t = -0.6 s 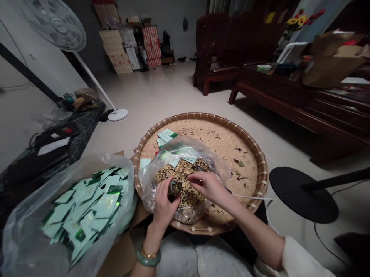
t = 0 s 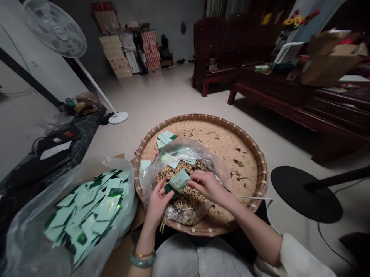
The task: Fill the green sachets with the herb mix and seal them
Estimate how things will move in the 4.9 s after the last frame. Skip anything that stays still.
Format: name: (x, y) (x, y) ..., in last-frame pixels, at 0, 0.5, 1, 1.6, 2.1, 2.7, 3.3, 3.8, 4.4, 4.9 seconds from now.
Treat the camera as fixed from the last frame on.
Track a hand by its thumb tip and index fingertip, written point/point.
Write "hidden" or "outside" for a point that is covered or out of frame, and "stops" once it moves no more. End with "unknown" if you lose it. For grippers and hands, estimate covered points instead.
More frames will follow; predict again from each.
green sachet: (177, 183) (187, 185) (187, 193) (184, 196) (180, 193) (188, 202) stops
black corded heat sealer: (217, 184) (217, 184) (217, 184) (217, 184) (209, 181) (203, 185) stops
left hand: (174, 191)/(168, 177) (186, 199)/(184, 190) (185, 190)/(185, 187) (189, 190)/(186, 186) (189, 190)/(185, 187) (198, 200)/(194, 197) (188, 187)/(193, 196) stops
right hand: (188, 182)/(190, 188) (187, 177)/(196, 184) (185, 179)/(186, 179) (183, 184)/(191, 189) (208, 187)/(203, 173) (201, 194)/(194, 182) (201, 189)/(195, 184) (198, 190)/(191, 184) (199, 191)/(194, 188) (199, 189)/(195, 185)

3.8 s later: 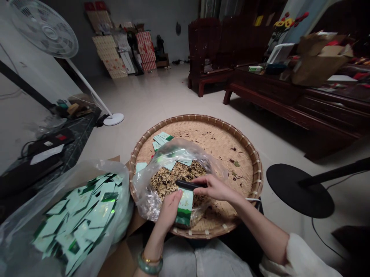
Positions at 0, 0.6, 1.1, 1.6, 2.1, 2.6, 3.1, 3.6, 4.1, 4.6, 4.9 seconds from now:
green sachet: (184, 206) (183, 207) (183, 205) (183, 204) (119, 191) (100, 210) stops
green sachet: (184, 161) (184, 161) (184, 161) (184, 161) (183, 161) (174, 174) (181, 190) (181, 190) (181, 188) (180, 190) (172, 189)
black corded heat sealer: (198, 188) (197, 188) (198, 186) (201, 180) stops
left hand: (183, 190)/(187, 200) (183, 189)/(188, 197) (183, 190)/(187, 199) (183, 191)/(187, 201) (109, 205)/(132, 180) (156, 188)/(156, 179) (181, 196)/(181, 195) (181, 197)/(180, 198) (173, 191)/(176, 192) (181, 199)/(178, 181) (173, 194)/(171, 181)
right hand: (193, 193)/(187, 186) (194, 193)/(190, 190) (194, 191)/(190, 187) (191, 176)/(189, 173) (185, 162)/(184, 164) (184, 167)/(179, 167) (192, 183)/(188, 168) (191, 183)/(191, 184) (185, 190)/(184, 189) (181, 186)/(178, 195) (190, 174)/(183, 180)

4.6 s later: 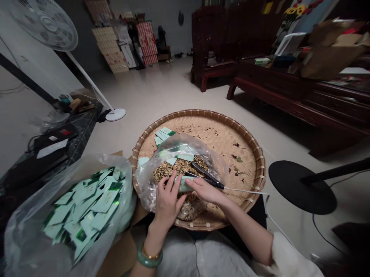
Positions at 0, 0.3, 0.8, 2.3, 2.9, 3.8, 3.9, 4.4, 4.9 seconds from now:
green sachet: (183, 184) (174, 183) (165, 181) (175, 182) (169, 181) (169, 184) (168, 188) (178, 185) (182, 189)
left hand: (183, 193)/(181, 176) (176, 187)/(173, 175) (167, 186)/(161, 175) (177, 187)/(175, 173) (171, 186)/(166, 174) (173, 187)/(169, 174) (174, 189)/(170, 177) (178, 197)/(177, 187) (180, 185)/(181, 187)
right hand: (183, 180)/(181, 189) (193, 168)/(185, 174) (182, 202)/(173, 194) (182, 177)/(175, 171) (188, 194)/(185, 182) (177, 180)/(174, 172) (176, 192)/(173, 186) (187, 179)/(189, 182) (182, 181)/(185, 178)

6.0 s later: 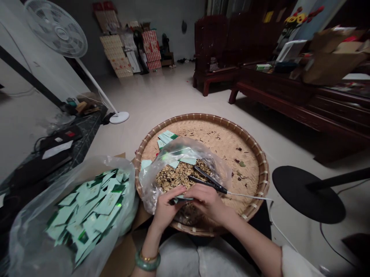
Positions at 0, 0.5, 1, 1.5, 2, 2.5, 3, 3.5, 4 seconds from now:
green sachet: (182, 199) (183, 199) (177, 194) (184, 203) (185, 202) (185, 199) (185, 199) (185, 200) (190, 202)
black corded heat sealer: (210, 182) (210, 182) (206, 180) (197, 184) (198, 183) (203, 180) (202, 179) (201, 182) (207, 181)
left hand: (185, 200)/(186, 191) (191, 197)/(191, 193) (187, 192)/(186, 191) (195, 198)/(192, 198) (185, 189)/(192, 195) (185, 189)/(191, 195) (185, 189)/(190, 195) (186, 188)/(191, 194) (190, 193)/(196, 204)
right hand: (190, 198)/(182, 200) (182, 186)/(188, 192) (204, 185)/(202, 174) (196, 190)/(190, 180) (194, 185)/(190, 185) (200, 184)/(196, 183) (197, 181)/(195, 185) (198, 182)/(196, 185) (189, 181)/(189, 183)

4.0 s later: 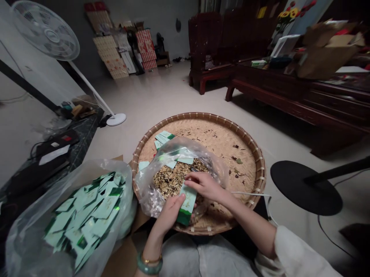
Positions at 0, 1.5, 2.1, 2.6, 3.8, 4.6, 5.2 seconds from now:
green sachet: (187, 202) (83, 210) stops
green sachet: (186, 159) (182, 187) (182, 186) (182, 189) (168, 188) stops
left hand: (187, 193)/(193, 204) (183, 192)/(186, 198) (179, 192)/(181, 192) (176, 191)/(177, 185) (170, 191)/(167, 179) stops
right hand: (186, 181)/(186, 183) (190, 179)/(184, 169) (191, 178)/(188, 179) (184, 188)/(184, 190) (195, 190)/(189, 190) (177, 194)/(173, 175) (183, 183)/(181, 177)

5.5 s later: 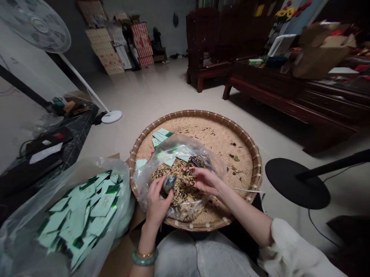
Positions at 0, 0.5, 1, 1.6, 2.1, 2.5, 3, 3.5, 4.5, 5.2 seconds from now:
green sachet: (168, 185) (171, 184) (177, 182) (169, 182) (159, 182) (159, 182) (164, 183) (167, 184) (173, 184) (171, 188)
black corded heat sealer: (205, 168) (205, 168) (203, 171) stops
left hand: (169, 188)/(168, 176) (172, 188)/(171, 175) (177, 186)/(176, 172) (171, 184)/(168, 172) (162, 185)/(157, 173) (161, 185)/(156, 173) (166, 186)/(164, 174) (169, 188)/(167, 174) (174, 189)/(172, 173) (173, 193)/(171, 174)
right hand: (192, 176)/(189, 171) (194, 176)/(188, 168) (193, 157)/(183, 162) (192, 163)/(187, 161) (183, 194)/(175, 187) (171, 202)/(168, 198) (189, 185)/(184, 184) (192, 180)/(188, 173) (185, 176)/(182, 175) (181, 192)/(176, 193)

